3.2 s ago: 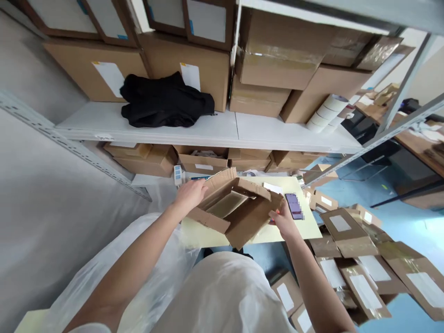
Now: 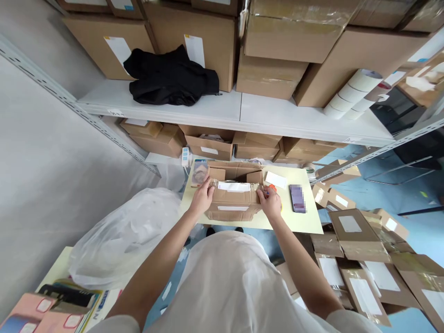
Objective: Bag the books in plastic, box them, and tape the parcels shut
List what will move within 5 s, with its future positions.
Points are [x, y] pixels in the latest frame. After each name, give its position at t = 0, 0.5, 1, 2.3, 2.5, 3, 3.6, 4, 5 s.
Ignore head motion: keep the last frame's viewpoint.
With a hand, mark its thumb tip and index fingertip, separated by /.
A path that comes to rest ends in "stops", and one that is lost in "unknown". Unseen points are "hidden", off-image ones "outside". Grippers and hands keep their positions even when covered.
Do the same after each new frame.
small brown cardboard box with white labels: [234, 191] [234, 203] [235, 199] [229, 200] [229, 201] [225, 199] [225, 199] [229, 201] [252, 194]
orange and blue tape dispenser: [271, 191] [271, 191] [271, 191] [257, 183] [249, 187] [252, 188] [259, 189] [261, 191] [289, 186]
left hand: [213, 189]/[213, 179] [213, 200]/[207, 185] [212, 197]/[203, 183] unknown
right hand: [260, 191]/[261, 192] [258, 206]/[258, 205] [253, 205]/[254, 194] [267, 174]/[274, 186] [252, 176]/[261, 186] [256, 179]/[266, 187] [262, 180]/[273, 189] [264, 183]/[274, 191] [294, 178]/[302, 186]

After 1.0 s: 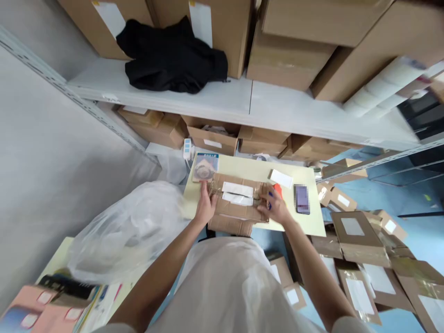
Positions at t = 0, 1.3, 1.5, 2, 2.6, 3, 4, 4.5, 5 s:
small brown cardboard box with white labels: [237, 202] [231, 203] [231, 203] [227, 201] [227, 201] [231, 203] [256, 198] [242, 198] [237, 195]
orange and blue tape dispenser: [276, 193] [262, 187] [253, 191] [256, 191] [263, 192] [265, 194] [295, 190] [266, 197] [278, 205]
right hand: [256, 210]/[257, 197] [274, 179]/[280, 191] [257, 180]/[266, 191] [261, 182]/[271, 192] [268, 184]/[278, 194] [269, 187]/[279, 197] [301, 183]/[309, 191] [272, 191]/[279, 198] [281, 197]/[289, 206]

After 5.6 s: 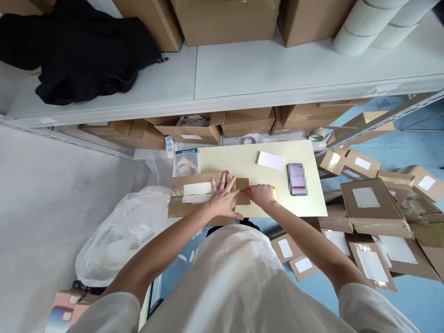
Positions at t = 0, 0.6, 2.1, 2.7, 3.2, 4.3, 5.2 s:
small brown cardboard box with white labels: [205, 194] [192, 203] [199, 204] [205, 211] [208, 212] [231, 184] [232, 180]
blue-topped book in a clear plastic bag: [187, 163] [187, 163] [187, 163] [187, 163] [187, 163] [185, 162] [152, 165]
left hand: [243, 218]/[241, 187] [167, 201]/[170, 189] [180, 201]/[184, 190] [185, 196]/[188, 185] [189, 227]/[183, 189] [192, 176]/[180, 173] unknown
right hand: [251, 190]/[254, 193] [259, 197]/[269, 184] unknown

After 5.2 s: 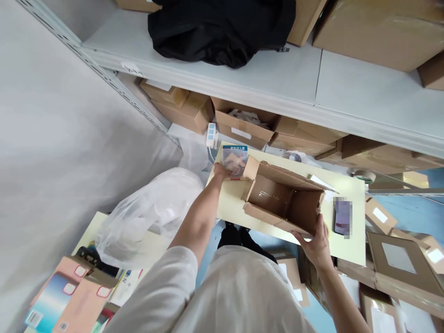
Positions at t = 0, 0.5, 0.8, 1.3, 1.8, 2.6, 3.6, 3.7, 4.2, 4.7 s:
small brown cardboard box with white labels: [284, 199] [278, 191] [277, 196] [281, 194] [283, 196] [280, 193] [277, 191] [276, 191] [276, 198] [276, 204]
orange and blue tape dispenser: [321, 230] [321, 230] [321, 230] [321, 230] [321, 230] [321, 230] [321, 230] [321, 230] [321, 230] [316, 219]
blue-topped book in a clear plastic bag: [217, 156] [201, 150] [302, 187] [287, 199] [285, 201] [285, 201] hidden hidden hidden hidden
right hand: [293, 231]/[321, 215] [291, 222]/[315, 205] [292, 220]/[314, 201] [292, 221]/[313, 201] [325, 210]/[323, 196] [298, 218]/[296, 197] [296, 204]/[295, 192] [296, 202]/[294, 192] [300, 210]/[298, 199] [320, 226]/[321, 219]

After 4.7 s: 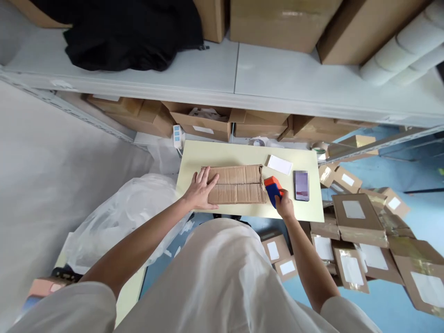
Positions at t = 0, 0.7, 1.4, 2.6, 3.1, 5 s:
small brown cardboard box with white labels: [234, 185] [230, 195] [227, 195] [232, 190] [234, 190] [214, 186]
orange and blue tape dispenser: [273, 191] [241, 185] [244, 187] [263, 187] [278, 189] [275, 193]
left hand: [216, 207]/[218, 175] [216, 208]/[214, 176] [214, 183]/[215, 188] [216, 212]/[223, 173] [218, 212]/[222, 175] [175, 193]/[193, 185]
right hand: [277, 195]/[279, 190] [242, 175]/[254, 182] [250, 181]/[250, 183] [264, 182]/[263, 183] [281, 183]/[279, 186] [234, 216]/[246, 185]

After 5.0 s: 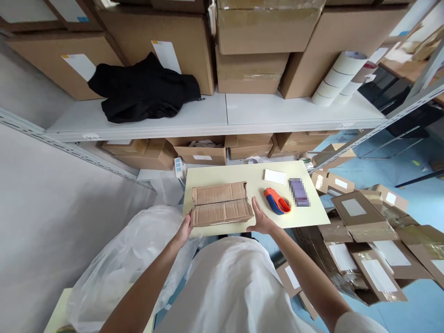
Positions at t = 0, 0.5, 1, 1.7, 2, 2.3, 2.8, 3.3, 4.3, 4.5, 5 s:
small brown cardboard box with white labels: [221, 204] [231, 204] [227, 192] [224, 193] [223, 195] [223, 195] [223, 195] [223, 195] [220, 195] [214, 196] [232, 195]
orange and blue tape dispenser: [277, 201] [277, 201] [277, 201] [276, 199] [287, 201] [285, 200] [284, 194] [275, 216] [248, 224] [253, 202] [258, 181]
left hand: [188, 214]/[201, 206] [208, 192]/[209, 197] [209, 191]/[199, 183] [260, 185]/[259, 178] [286, 184]/[281, 187] [286, 184]/[281, 188] [277, 184]/[272, 183] [259, 189]/[255, 186] [232, 196]/[234, 188] [228, 187]/[227, 178] [246, 184]/[246, 171]
right hand: [245, 230]/[250, 198] [248, 185]/[249, 188] [246, 190]/[247, 185] [278, 208]/[276, 209] [292, 210]/[288, 211] [291, 210]/[288, 211] [288, 201]/[286, 208] [278, 215]/[270, 226] [252, 221]/[246, 221] [255, 200]/[249, 199] [260, 175]/[256, 178]

